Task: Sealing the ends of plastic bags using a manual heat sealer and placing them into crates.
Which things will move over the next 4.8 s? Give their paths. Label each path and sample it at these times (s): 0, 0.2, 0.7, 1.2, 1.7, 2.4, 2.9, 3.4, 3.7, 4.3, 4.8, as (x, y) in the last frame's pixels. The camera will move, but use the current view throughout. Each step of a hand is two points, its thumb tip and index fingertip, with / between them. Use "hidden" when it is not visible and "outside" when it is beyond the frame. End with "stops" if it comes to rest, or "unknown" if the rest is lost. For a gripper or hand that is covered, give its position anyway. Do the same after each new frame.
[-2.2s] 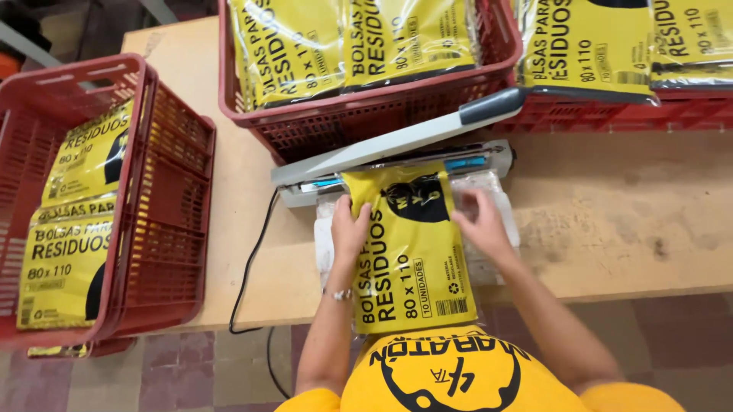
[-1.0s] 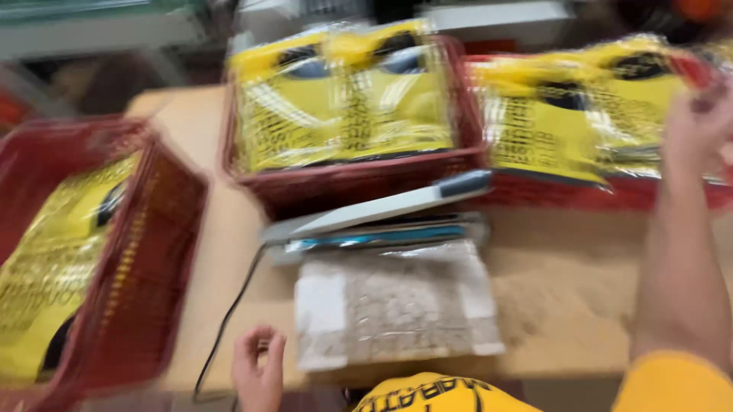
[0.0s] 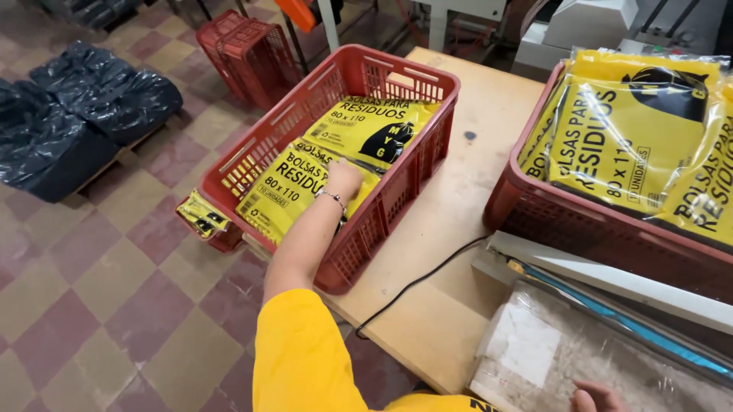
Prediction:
yellow pack of trash bags: (298, 195) (299, 198) (318, 136) (608, 391) outside (579, 409) (577, 406) (585, 402) (578, 403) (581, 401) (586, 402)
gray heat sealer lever with black grip: (641, 291) (641, 291) (641, 291) (641, 291) (641, 291) (641, 291) (641, 291) (641, 291) (679, 309) (618, 308) (614, 310)
left hand: (352, 193)/(351, 188) (349, 192)/(340, 181) (307, 120)/(305, 116) (564, 336)/(537, 318) (569, 307)/(568, 312) (539, 282)/(529, 282) (525, 290)/(524, 286) (528, 290)/(525, 287) (528, 293)/(527, 287) (536, 292)/(528, 288) (546, 317)/(528, 298)
right hand: (578, 389)/(575, 385) (568, 390)/(566, 384) (538, 373)/(531, 361) (655, 400)/(682, 380) (691, 407)/(696, 398) (675, 361)/(679, 360) (663, 354)/(667, 348) (694, 357)/(707, 356) (704, 296)/(703, 303) (642, 300)/(656, 318) (630, 303)/(645, 308)

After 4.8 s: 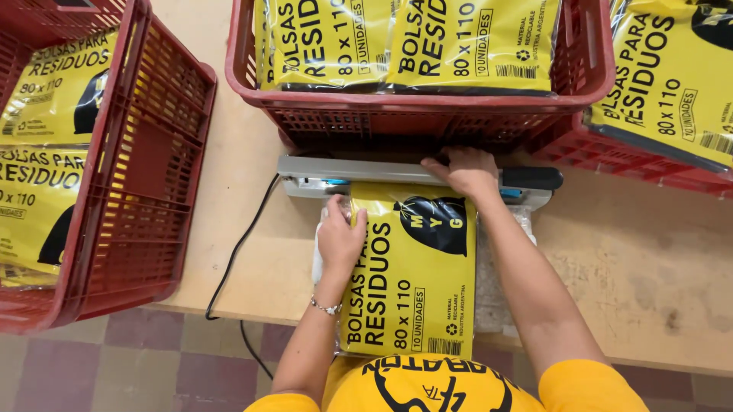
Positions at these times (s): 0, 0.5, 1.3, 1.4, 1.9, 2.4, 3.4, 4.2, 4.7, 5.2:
yellow pack of trash bags: (411, 270) (412, 266) (413, 274) (414, 279) (420, 296) (461, 320) (608, 341) hidden hidden hidden
gray heat sealer lever with black grip: (420, 173) (420, 174) (420, 173) (421, 173) (438, 168) (435, 159) stops
left hand: (363, 212)/(345, 201) (371, 220)/(346, 204) (377, 222)/(349, 203) (378, 221)/(350, 202) (379, 221)/(349, 204) (399, 245)/(384, 243) (475, 233)/(471, 223) (319, 259)/(311, 247) (87, 181)/(88, 179) (133, 156)/(138, 133)
right hand: (423, 164)/(445, 158) (422, 164)/(443, 156) (422, 163)/(443, 156) (421, 162)/(442, 156) (448, 156)/(444, 148) (473, 293)/(498, 265) (602, 338)/(614, 327) unknown

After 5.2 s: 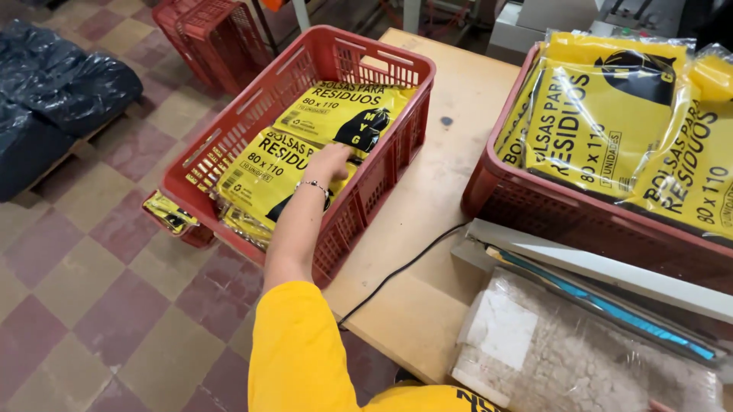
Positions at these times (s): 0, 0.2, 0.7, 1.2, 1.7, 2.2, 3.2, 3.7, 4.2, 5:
yellow pack of trash bags: (275, 177) (276, 178) (298, 137) (640, 353) (604, 411) (584, 397) (566, 384) (575, 384) (587, 378) (592, 383)
gray heat sealer lever with black grip: (630, 278) (630, 278) (630, 278) (630, 278) (630, 278) (630, 278) (627, 285) (597, 288) stops
left hand: (341, 170)/(350, 155) (342, 169)/(350, 168) (258, 76)/(262, 80) (543, 263)/(514, 261) (554, 287)/(536, 293) (515, 282)/(511, 280) (509, 273)/(504, 268) (526, 294)/(507, 277) (539, 312)/(510, 283) (544, 318)/(515, 286)
right hand: (692, 361)/(697, 352) (636, 397)/(641, 389) (583, 372)/(579, 366) (585, 336)/(614, 305) (660, 377)/(659, 368) (656, 341)/(660, 339) (630, 268)/(640, 281) (605, 276)/(614, 285) (597, 279)/(610, 279) (598, 280)/(608, 281)

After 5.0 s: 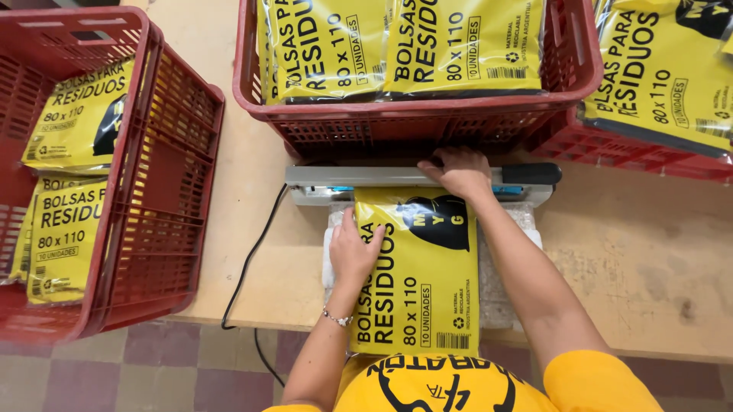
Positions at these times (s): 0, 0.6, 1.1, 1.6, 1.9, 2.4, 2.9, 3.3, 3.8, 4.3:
yellow pack of trash bags: (416, 271) (418, 276) (435, 277) (503, 279) (543, 289) hidden hidden hidden hidden hidden
yellow pack of trash bags: (80, 117) (80, 117) (80, 117) (80, 117) (80, 117) (80, 117) (80, 117) (80, 117) (80, 116) (64, 114)
gray heat sealer lever with black grip: (424, 176) (433, 170) (437, 163) stops
left hand: (382, 226)/(353, 209) (385, 227)/(358, 217) (399, 249)/(383, 251) (422, 216)/(423, 215) (448, 229)/(439, 235) (356, 257)/(360, 260) (145, 232)/(144, 234) (139, 156)/(136, 150) (162, 133)/(165, 124) (104, 119)/(113, 124)
right hand: (419, 165)/(436, 159) (448, 145)/(439, 140) (476, 269)/(493, 248) (539, 292)/(546, 278) (588, 305)/(594, 296) unknown

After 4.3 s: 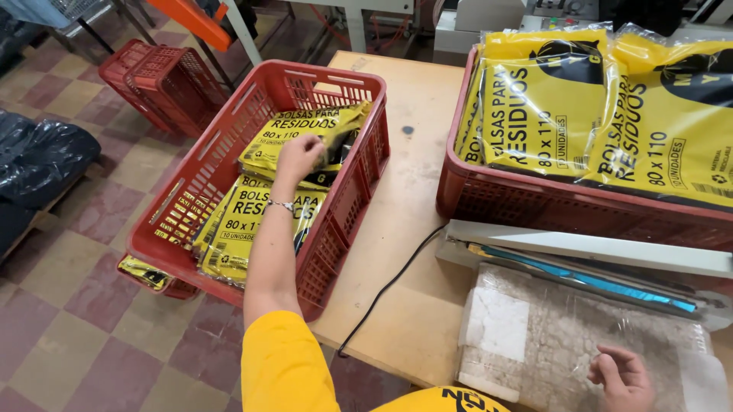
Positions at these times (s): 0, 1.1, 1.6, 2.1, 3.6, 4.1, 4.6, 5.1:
yellow pack of trash bags: (309, 137) (695, 341) (637, 376) (581, 376) (563, 357) (560, 360) (577, 360) (575, 356)
gray heat sealer lever with black grip: (613, 250) (613, 250) (613, 250) (613, 250) (660, 260) (586, 263) stops
left hand: (322, 147)/(326, 152) (692, 306)/(698, 306) (572, 337)/(535, 297) (516, 292)/(508, 291) (485, 268)/(481, 276) (486, 266)/(478, 268) (515, 310)/(490, 293) (517, 312)/(490, 294)
right hand: (604, 353)/(601, 349) (543, 340)/(572, 306) (635, 359)/(657, 354) (625, 316)/(631, 311) (660, 244)/(658, 251) (596, 249)/(610, 262) (589, 256)/(602, 266) (586, 257)/(600, 265)

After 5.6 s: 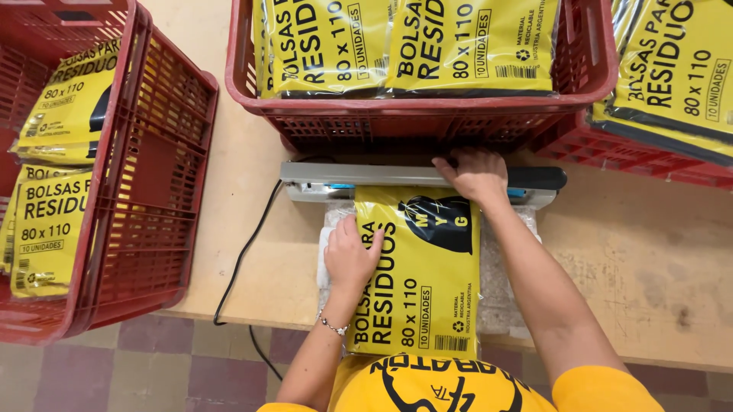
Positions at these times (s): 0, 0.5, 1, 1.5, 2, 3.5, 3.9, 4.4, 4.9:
yellow pack of trash bags: (415, 271) (418, 274) (422, 263) (441, 274) (495, 293) hidden hidden hidden hidden
yellow pack of trash bags: (66, 109) (66, 109) (66, 109) (66, 109) (66, 109) (66, 109) (66, 109) (86, 104) outside
gray heat sealer lever with black grip: (424, 175) (426, 174) (444, 164) stops
left hand: (381, 230)/(356, 219) (392, 231)/(358, 213) (389, 229)/(363, 224) (404, 262)/(388, 262) (425, 237)/(428, 237) (197, 280)/(194, 285) (99, 178)/(100, 178) (163, 115)/(165, 115) outside
right hand: (433, 160)/(455, 162) (438, 158)/(456, 159) (456, 193)/(456, 188) (483, 290)/(490, 269) (527, 312)/(534, 299) (621, 215)/(627, 219) (503, 248)/(503, 241) (481, 232)/(481, 227) (451, 240)/(448, 234)

